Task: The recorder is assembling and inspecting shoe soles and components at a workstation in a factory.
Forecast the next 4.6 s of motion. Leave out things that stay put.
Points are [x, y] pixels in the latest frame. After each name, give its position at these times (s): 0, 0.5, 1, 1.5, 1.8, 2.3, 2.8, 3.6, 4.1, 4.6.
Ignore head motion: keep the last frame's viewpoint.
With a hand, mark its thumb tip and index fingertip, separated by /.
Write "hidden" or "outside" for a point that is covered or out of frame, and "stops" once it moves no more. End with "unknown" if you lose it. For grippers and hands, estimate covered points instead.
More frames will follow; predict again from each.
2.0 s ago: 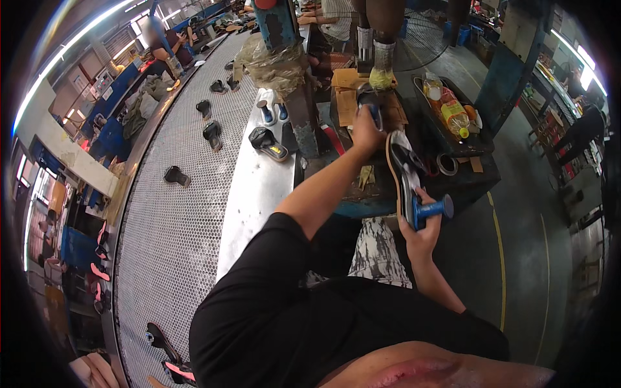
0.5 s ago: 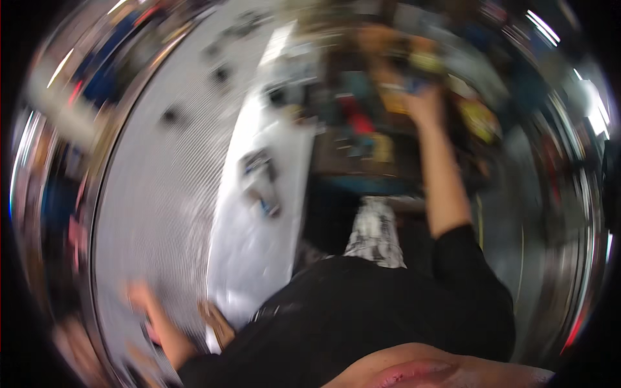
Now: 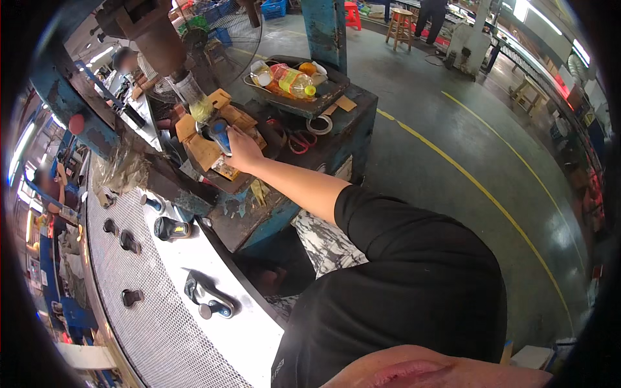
metal shoe last with blue post: [220, 134] [190, 196] outside [174, 293] [189, 169] [194, 163] [202, 145] [167, 178] stops
metal shoe last with blue post: [211, 295] [211, 295] [211, 295] [211, 295] [211, 295] [211, 295] [211, 295] [201, 278] [214, 287] [248, 226]
black slide sandal: [213, 128] [187, 181] [150, 372] [127, 348] stops
black slide sandal: [199, 288] [199, 288] [199, 288] [199, 288] [199, 288] [199, 288] [199, 288] [179, 278] [147, 291] [130, 331]
black slide sandal: hidden outside [178, 364] [167, 279] [187, 158] [189, 156] [181, 160] [163, 169] stops
black slide sandal: hidden hidden hidden hidden hidden outside outside [169, 383] [184, 317] [196, 232]
left hand: [166, 347]/[159, 349] outside [189, 320]/[190, 310] [240, 289]/[225, 273] [271, 291]/[266, 274] [278, 297]/[271, 282] outside [196, 375]/[191, 378] [212, 313]/[214, 305] [232, 230]/[234, 224]
right hand: [227, 157]/[230, 126] [225, 182]/[227, 161] [257, 318]/[240, 306] [239, 261]/[226, 240] [223, 175]/[222, 143] [222, 158]/[226, 132] [210, 129]/[217, 121] [225, 294]/[199, 277] [241, 295]/[228, 281] [262, 261]/[258, 242]

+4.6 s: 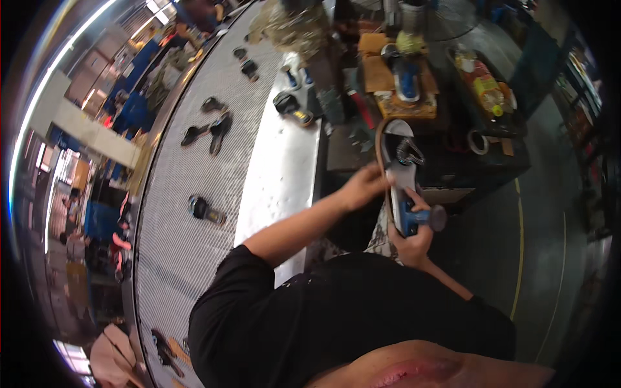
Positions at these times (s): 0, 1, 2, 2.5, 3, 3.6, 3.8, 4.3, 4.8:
metal shoe last with blue post: [404, 76] [259, 231] [247, 247] stops
metal shoe last with blue post: [405, 179] [408, 119] [445, 71] [429, 126] [320, 227] [410, 109] [406, 105] [433, 82] [428, 78]
black slide sandal: [396, 60] [258, 219] [244, 237] stops
black slide sandal: [400, 160] [403, 108] [435, 62] [423, 112] [209, 163] stops
black slide sandal: [206, 210] [206, 210] [228, 221] [253, 253] [272, 204] [400, 104] [396, 99] [421, 78] [415, 75]
black slide sandal: hidden hidden [184, 301] [184, 301] [184, 301] [184, 301] [184, 301] [184, 301] [197, 269]
left hand: [391, 171]/[392, 164] [289, 237]/[270, 219] [237, 236]/[220, 238] [304, 240]/[298, 208] [299, 202]/[309, 195] [357, 268]/[365, 249] [350, 273]/[356, 257] [280, 247]/[272, 234] [211, 269]/[199, 273]
right hand: [392, 224]/[411, 209] [398, 145]/[425, 120] [430, 94]/[439, 81] [413, 147]/[432, 122] [346, 267]/[350, 250] [399, 138]/[422, 112] [397, 132]/[423, 106] [432, 84]/[443, 72] [425, 96]/[441, 79]

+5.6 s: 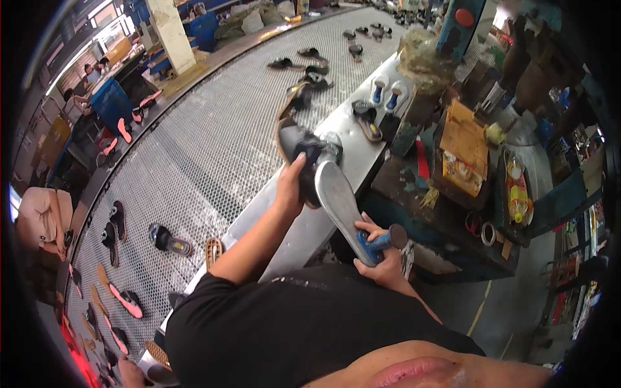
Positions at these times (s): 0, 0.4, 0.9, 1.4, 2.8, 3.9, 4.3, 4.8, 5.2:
metal shoe last with blue post: [347, 211] [367, 208] [455, 158] [463, 149] [481, 153] [456, 146] [474, 140] [474, 129] [468, 135]
black slide sandal: [294, 100] [332, 78] stops
black slide sandal: [299, 155] [384, 188] [463, 143] [465, 136] [481, 144] [455, 135] [471, 130] [471, 120] [465, 127]
black slide sandal: [169, 240] [169, 240] [169, 240] [169, 240] [169, 240] [169, 240] [169, 240] [247, 177] [344, 150]
black slide sandal with yellow label: [367, 119] [367, 119] [367, 119] [367, 119] [384, 100] [343, 120] [383, 113] stops
left hand: [303, 157]/[314, 159] [377, 220]/[374, 210] [376, 246]/[385, 226] [370, 257]/[383, 241] [385, 143]/[371, 122] [368, 156]/[364, 154] [347, 219]/[355, 198] [243, 164]/[236, 148] [355, 183]/[357, 176]
right hand: [357, 257]/[371, 240] [353, 255]/[377, 240] [437, 180]/[457, 166] [446, 162]/[469, 153] [470, 164]/[490, 159] [444, 161]/[465, 155] [467, 151]/[480, 144] [467, 142]/[484, 136] [461, 147]/[474, 138]

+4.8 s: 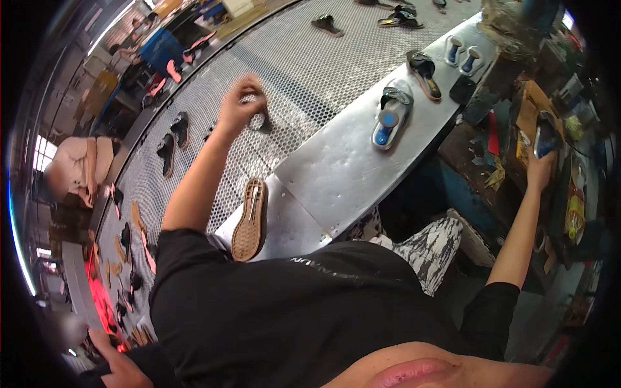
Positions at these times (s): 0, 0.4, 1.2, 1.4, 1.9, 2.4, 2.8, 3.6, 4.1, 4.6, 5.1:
metal shoe last with blue post: [544, 136] [537, 140] [386, 175] [421, 170] [552, 145] [572, 159] [592, 144] [589, 174] [446, 187] [432, 169] [556, 165]
black slide sandal: [545, 124] [538, 129] [357, 9] stops
black slide sandal: [257, 114] [326, 102] [370, 106] [421, 155] [560, 132] [573, 147] [593, 134] [582, 151] [422, 59] [326, 30] [326, 30]
black slide sandal: [224, 124] [224, 124] [224, 124] [224, 124] [224, 124] [224, 124] [224, 124] [288, 90] [404, 158] [486, 173] [579, 168]
left hand: [261, 101]/[257, 85] [342, 143]/[354, 136] [370, 127]/[382, 130] [421, 198]/[426, 182] [398, 243]/[414, 234] [414, 271]/[435, 261] [413, 160]/[422, 131] [258, 114]/[262, 103] [400, 173]/[406, 158] [427, 171]/[434, 178] [381, 256]/[399, 244]
right hand: [533, 147]/[553, 149] [525, 150]/[542, 147] [387, 229]/[405, 212] [392, 225]/[416, 211] [529, 156]/[555, 147] [557, 165]/[574, 166] [583, 149]/[586, 148] [571, 180]/[590, 182] [424, 258]/[457, 246] [396, 228]/[440, 191] [525, 180]/[557, 180]

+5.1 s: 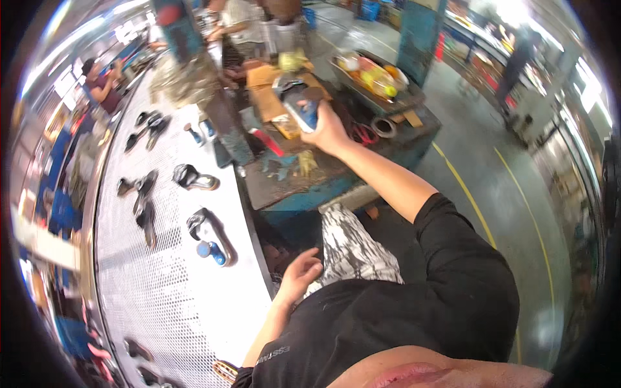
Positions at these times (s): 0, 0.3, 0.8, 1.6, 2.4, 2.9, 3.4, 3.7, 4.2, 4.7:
metal shoe last with blue post: [299, 104] [300, 90] [294, 79] [317, 78] [314, 82] [311, 126] [233, 266] [245, 229] [268, 122] [325, 84]
black slide sandal: [291, 91] [290, 75] [313, 62] [297, 83] [295, 83] [285, 130] [100, 249] [96, 271] stops
black slide sandal: hidden hidden hidden outside outside [159, 386] [166, 245] [231, 223] [261, 113] [317, 80]
left hand: [319, 267]/[316, 251] [330, 273]/[327, 256] [329, 257]/[331, 241] [343, 266]/[340, 247] [176, 387]/outside [188, 371]/[177, 365] [181, 250]/[189, 241] [263, 258]/[251, 241] [291, 301]/[287, 285] [244, 270]/[234, 255]
right hand: [299, 134]/[309, 106] [302, 115]/[311, 90] [296, 108]/[306, 79] [319, 93]/[325, 84] [316, 101]/[327, 82] [301, 148]/[310, 124] [275, 293]/[267, 272] [270, 269]/[270, 243] [269, 148]/[273, 120] [324, 86]/[330, 74]

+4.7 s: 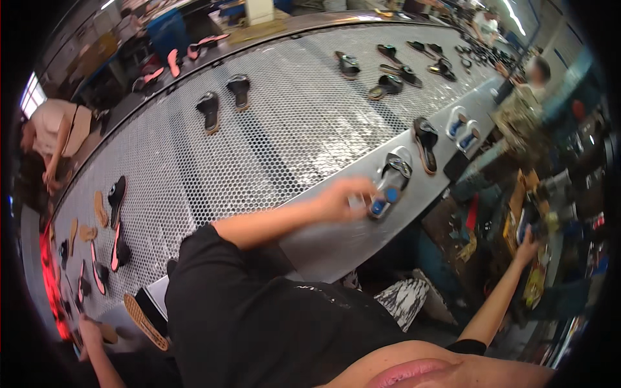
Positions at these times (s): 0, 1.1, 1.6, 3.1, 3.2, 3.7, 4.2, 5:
metal shoe last with blue post: [390, 182] [352, 179] [314, 151] [481, 192] [481, 188] [495, 185] [482, 143] [453, 187]
metal shoe last with blue post: [527, 223] [487, 187] [487, 187] [339, 176] [339, 176] [343, 158] stops
black slide sandal: [397, 168] [352, 169] [304, 90] [334, 93] stops
black slide sandal: [529, 213] [491, 177] [491, 177] [345, 166] [345, 167] [348, 145] stops
black slide sandal: [239, 90] [291, 154] [274, 124] [493, 188] [489, 181] [485, 164] [493, 134] [459, 173]
black slide sandal: [209, 110] [209, 110] [209, 110] [209, 110] [209, 110] [209, 110] [229, 119] [261, 133]
left hand: [364, 207]/[377, 195] [287, 189]/[296, 176] [288, 136]/[298, 137] [321, 211]/[320, 183] [322, 208]/[320, 179] [301, 172]/[300, 153] [231, 106]/[221, 103] [257, 164]/[261, 145]
right hand: [527, 224]/[537, 224] [339, 214]/[359, 188] [303, 191]/[321, 166] [459, 206]/[487, 202] [460, 201]/[487, 196] [482, 198]/[503, 198] [467, 150]/[486, 156] [429, 191]/[450, 199]

